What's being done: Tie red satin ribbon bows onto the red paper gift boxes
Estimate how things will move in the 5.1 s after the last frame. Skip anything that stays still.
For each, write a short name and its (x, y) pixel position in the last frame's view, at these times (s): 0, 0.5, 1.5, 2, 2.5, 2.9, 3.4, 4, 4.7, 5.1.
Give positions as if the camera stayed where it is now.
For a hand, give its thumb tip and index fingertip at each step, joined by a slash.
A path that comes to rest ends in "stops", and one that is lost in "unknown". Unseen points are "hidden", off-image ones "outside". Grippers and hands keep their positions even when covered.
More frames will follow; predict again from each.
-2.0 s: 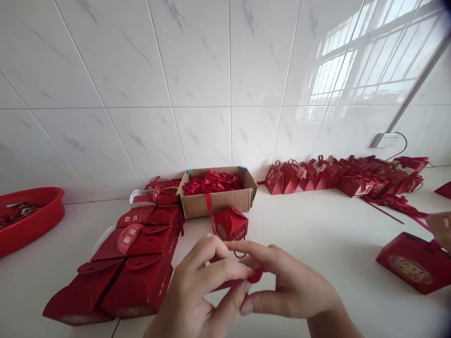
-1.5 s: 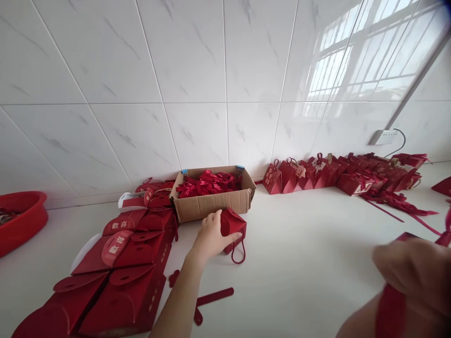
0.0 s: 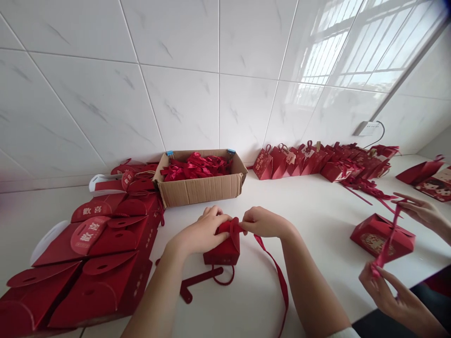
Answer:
small red paper gift box with cord handle: (223, 245) (223, 246) (225, 240) (230, 243) (229, 248) (230, 246) stops
red satin ribbon: (278, 268) (276, 265) (255, 228) (258, 258) (252, 263) (253, 262) (247, 235) (249, 226) (257, 223) (258, 221)
left hand: (230, 233)/(236, 229) (228, 227)/(229, 232) (217, 235)/(209, 235) (217, 219)/(221, 217) (216, 221)/(222, 221) (216, 221)/(216, 229) (182, 184)/(186, 192) (150, 184)/(145, 197) (199, 224)/(191, 214) (196, 229)/(191, 231)
right hand: (242, 227)/(249, 238) (241, 226)/(248, 238) (335, 202)/(327, 203) (231, 215)/(236, 224) (226, 222)/(227, 230) (225, 222)/(226, 229) (252, 237)/(255, 232) (261, 227)/(256, 228) (274, 218)/(286, 230) (277, 211)/(288, 228)

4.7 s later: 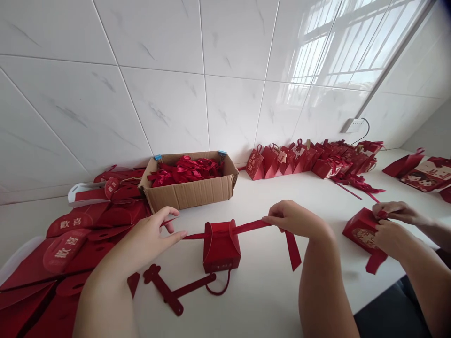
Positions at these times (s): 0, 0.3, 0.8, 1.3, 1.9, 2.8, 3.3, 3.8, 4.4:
red satin ribbon: (247, 226) (248, 224) (241, 222) (237, 219) (225, 223) (217, 183) (229, 182) (234, 209) (224, 218)
left hand: (186, 231)/(179, 220) (184, 237)/(178, 239) (194, 218)/(190, 229) unknown
right hand: (264, 219)/(277, 231) (267, 213)/(278, 229) (257, 199)/(252, 210) (261, 193)/(240, 209) (242, 208)/(231, 199) (243, 209)/(232, 198) (249, 214)/(236, 201) (244, 218)/(240, 191) (237, 220)/(228, 219)

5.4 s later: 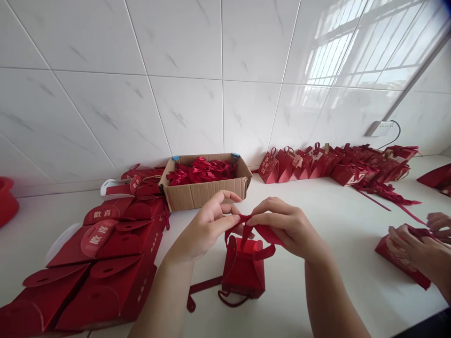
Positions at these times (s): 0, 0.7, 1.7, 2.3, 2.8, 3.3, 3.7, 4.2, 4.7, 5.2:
small red paper gift box with cord handle: (244, 269) (247, 276) (244, 286) (245, 317) (245, 322) (246, 330) outside outside (245, 326) (249, 332)
red satin ribbon: (247, 227) (253, 234) (244, 271) (247, 308) (247, 317) (250, 325) (266, 327) (265, 320) (248, 314) (253, 324)
left hand: (240, 214)/(241, 202) (214, 213)/(217, 202) (238, 273)/(232, 259) (236, 312)/(223, 301) (227, 315)/(201, 325) (229, 321)/(224, 303) (252, 312)/(251, 313) (253, 309)/(253, 304) (229, 305)/(224, 288) (238, 309)/(226, 319)
right hand: (265, 218)/(247, 227) (298, 235)/(288, 238) (252, 293)/(250, 250) (262, 307)/(266, 288) (271, 322)/(284, 319) (277, 328)/outside outside/(269, 337) outside/(276, 319) (256, 318)/(251, 314) (265, 325)/(263, 333)

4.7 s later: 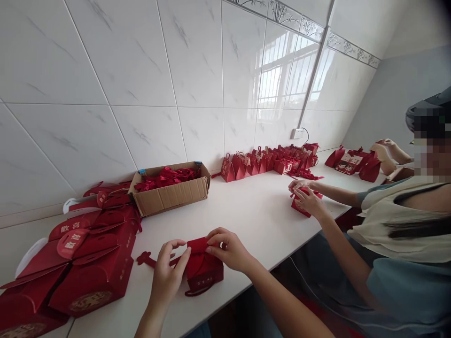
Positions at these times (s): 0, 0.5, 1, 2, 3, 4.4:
small red paper gift box with cord handle: (204, 266) (206, 270) (211, 275) stops
red satin ribbon: (202, 252) (206, 257) (204, 255) (206, 252) (210, 255) (213, 257)
left hand: (190, 249)/(187, 245) (196, 252)/(191, 264) (199, 259)/(196, 262) (199, 256)/(201, 260) (202, 256)/(204, 260) (204, 257)/(207, 258)
right hand: (206, 250)/(204, 250) (211, 252)/(211, 257) (209, 248)/(209, 251) (208, 250)/(211, 247) (209, 255)/(212, 263) (223, 253)/(219, 249)

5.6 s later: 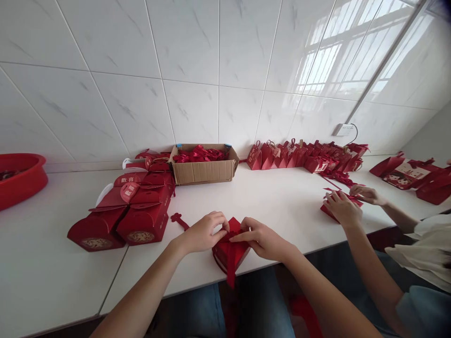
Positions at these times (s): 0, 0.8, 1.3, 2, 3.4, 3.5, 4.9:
red satin ribbon: (232, 247) (235, 242) (235, 244) (236, 243) (239, 242) (239, 240) (243, 236)
left hand: (227, 231)/(229, 236) (229, 232)/(233, 228) (228, 228)/(228, 240) (234, 238)/(229, 239) (236, 232)/(231, 236) (239, 230)/(234, 237) (239, 238)/(231, 240)
right hand: (248, 237)/(230, 242) (249, 238)/(230, 241) (250, 238)/(231, 243) (249, 235)/(235, 239) (248, 233)/(245, 232) (246, 231)/(246, 232) (252, 225)/(257, 225)

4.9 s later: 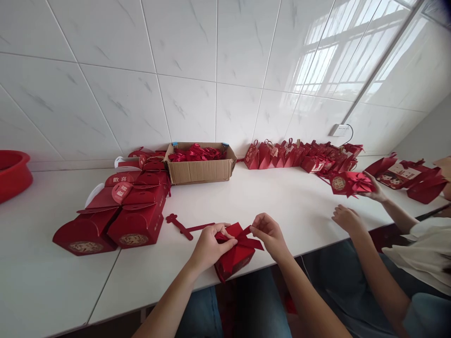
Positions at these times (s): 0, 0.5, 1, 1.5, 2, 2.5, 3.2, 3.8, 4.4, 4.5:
red satin ribbon: (241, 238) (241, 240) (243, 239) (243, 238) (243, 235) (242, 233) (240, 230) (243, 232) (231, 238) (230, 239)
left hand: (237, 240)/(228, 243) (237, 244)/(232, 238) (238, 236)/(232, 238) (239, 240)/(230, 240) (236, 236)/(228, 236) (237, 229)/(229, 231) (235, 230)/(229, 229) (235, 232)/(230, 215) (226, 243)/(219, 257) (225, 244)/(218, 258)
right hand: (250, 227)/(256, 226) (253, 228)/(254, 221) (249, 226)/(249, 225) (252, 224)/(253, 226) (252, 221)/(253, 224) (259, 223)/(258, 239) (251, 243)/(257, 256) (261, 225)/(263, 230) (234, 234)/(232, 237) (234, 235)/(232, 237)

